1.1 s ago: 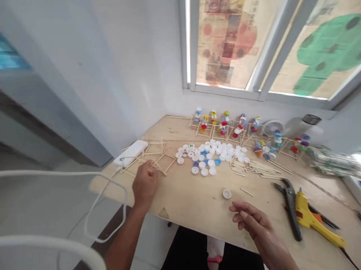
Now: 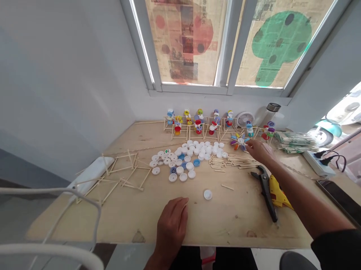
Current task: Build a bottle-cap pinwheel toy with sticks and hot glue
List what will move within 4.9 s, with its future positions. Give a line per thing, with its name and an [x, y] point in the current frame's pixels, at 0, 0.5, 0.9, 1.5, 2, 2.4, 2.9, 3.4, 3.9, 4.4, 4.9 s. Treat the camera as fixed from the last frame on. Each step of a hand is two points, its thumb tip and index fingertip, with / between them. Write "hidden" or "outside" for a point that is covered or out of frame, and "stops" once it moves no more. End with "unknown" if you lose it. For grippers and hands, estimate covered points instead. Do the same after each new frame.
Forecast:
multicolored bottle-cap pinwheel: [240, 142] [237, 141] [232, 145] [221, 153] [222, 153] [225, 154] [226, 154] [215, 152] [199, 181] [195, 196] [186, 200]
thin wooden axle stick: hidden hidden hidden [235, 150] [233, 148] [240, 155] [243, 165] [241, 168] [220, 184] [215, 194] [209, 200]
left hand: [184, 209]/[189, 202] [182, 210]/[187, 203] [182, 210]/[186, 203] [182, 198]/[185, 192] [200, 179]/[203, 174] [221, 154]/[222, 152] [228, 151]/[225, 146] [214, 152]/[212, 151] [197, 180]/[199, 175] [193, 193]/[196, 184] [186, 196]/[190, 192]
right hand: [246, 147]/[245, 145] [239, 142]/[241, 140] unknown

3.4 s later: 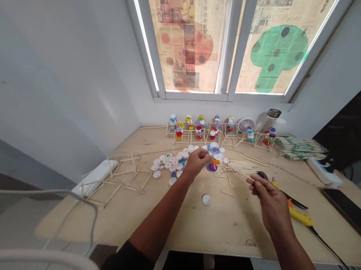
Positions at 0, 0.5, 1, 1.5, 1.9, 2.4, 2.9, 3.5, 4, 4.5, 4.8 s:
multicolored bottle-cap pinwheel: [213, 157] [197, 185] [192, 199] [184, 202] [183, 201] [184, 206] [182, 224] [167, 227] [155, 222] [137, 203] [135, 201]
thin wooden axle stick: [240, 173] [217, 189] [211, 199] [206, 205] [202, 204] [203, 207] [177, 223] [173, 222] [169, 214] hidden hidden
left hand: [213, 157]/[210, 155] [194, 184]/[197, 179] [190, 196]/[193, 188] [183, 200]/[187, 195] [180, 200]/[185, 192] [183, 204]/[185, 199] [178, 228]/[181, 216] [160, 229]/[166, 225] [147, 224]/[154, 223] [133, 212]/[134, 208] [131, 210]/[131, 208]
right hand: [254, 181]/[251, 177] [230, 193]/[226, 188] [224, 203]/[218, 198] [217, 209]/[213, 204] [214, 208]/[209, 203] [214, 210]/[208, 207] [192, 223]/[188, 220] [176, 222]/[172, 222] [176, 222]/[172, 214] [191, 217]/[188, 211] [191, 218]/[188, 213]

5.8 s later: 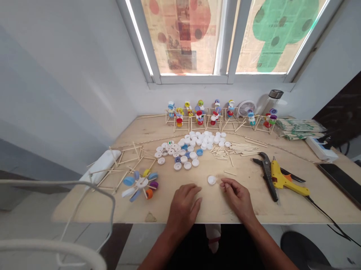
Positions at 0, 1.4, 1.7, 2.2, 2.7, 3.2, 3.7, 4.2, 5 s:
triangular wooden stick frame: [232, 125] [230, 124] [229, 125] [230, 122] [233, 121] [220, 151] [218, 165] [218, 160] [218, 160]
left hand: [198, 200]/[203, 191] [210, 160]/[216, 159] [207, 159]/[214, 158] [207, 159]/[214, 158] [208, 158]/[214, 158] [212, 161]/[216, 153] [208, 163]/[216, 163] [199, 152]/[202, 144] [241, 123]/[239, 123]
right hand: [225, 184]/[220, 181] [226, 124]/[227, 123] [223, 121]/[225, 120] [227, 118]/[229, 117] [233, 120]/[230, 116] [232, 149]/[226, 141] [234, 166]/[229, 161] [260, 129]/[257, 129] [251, 121]/[255, 119]

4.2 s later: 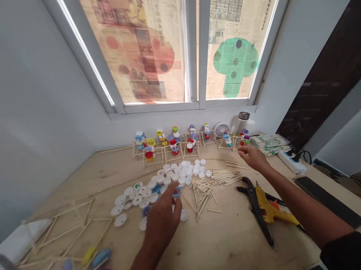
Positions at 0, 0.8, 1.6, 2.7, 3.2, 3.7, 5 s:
left hand: [175, 199]/[179, 186] [220, 146]/[219, 146] [221, 145]/[218, 144] [220, 146]/[217, 144] [220, 146]/[217, 145] [220, 146]/[217, 145] [216, 145]/[216, 139]
right hand: [239, 153]/[236, 152] [229, 143]/[232, 140] stops

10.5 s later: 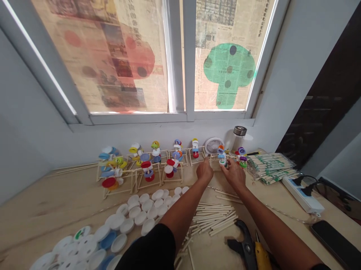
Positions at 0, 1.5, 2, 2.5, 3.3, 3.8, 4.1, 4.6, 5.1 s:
blue bottle-cap pinwheel on stick stand: [222, 155] [219, 155] [219, 155] [219, 156] [220, 163] [215, 178] stops
right hand: [222, 165]/[226, 161] [220, 164]/[222, 164] [221, 165]/[222, 164] [221, 166]/[224, 164] [218, 172]/[219, 169] [182, 210]/[179, 207] outside/[142, 269] outside outside

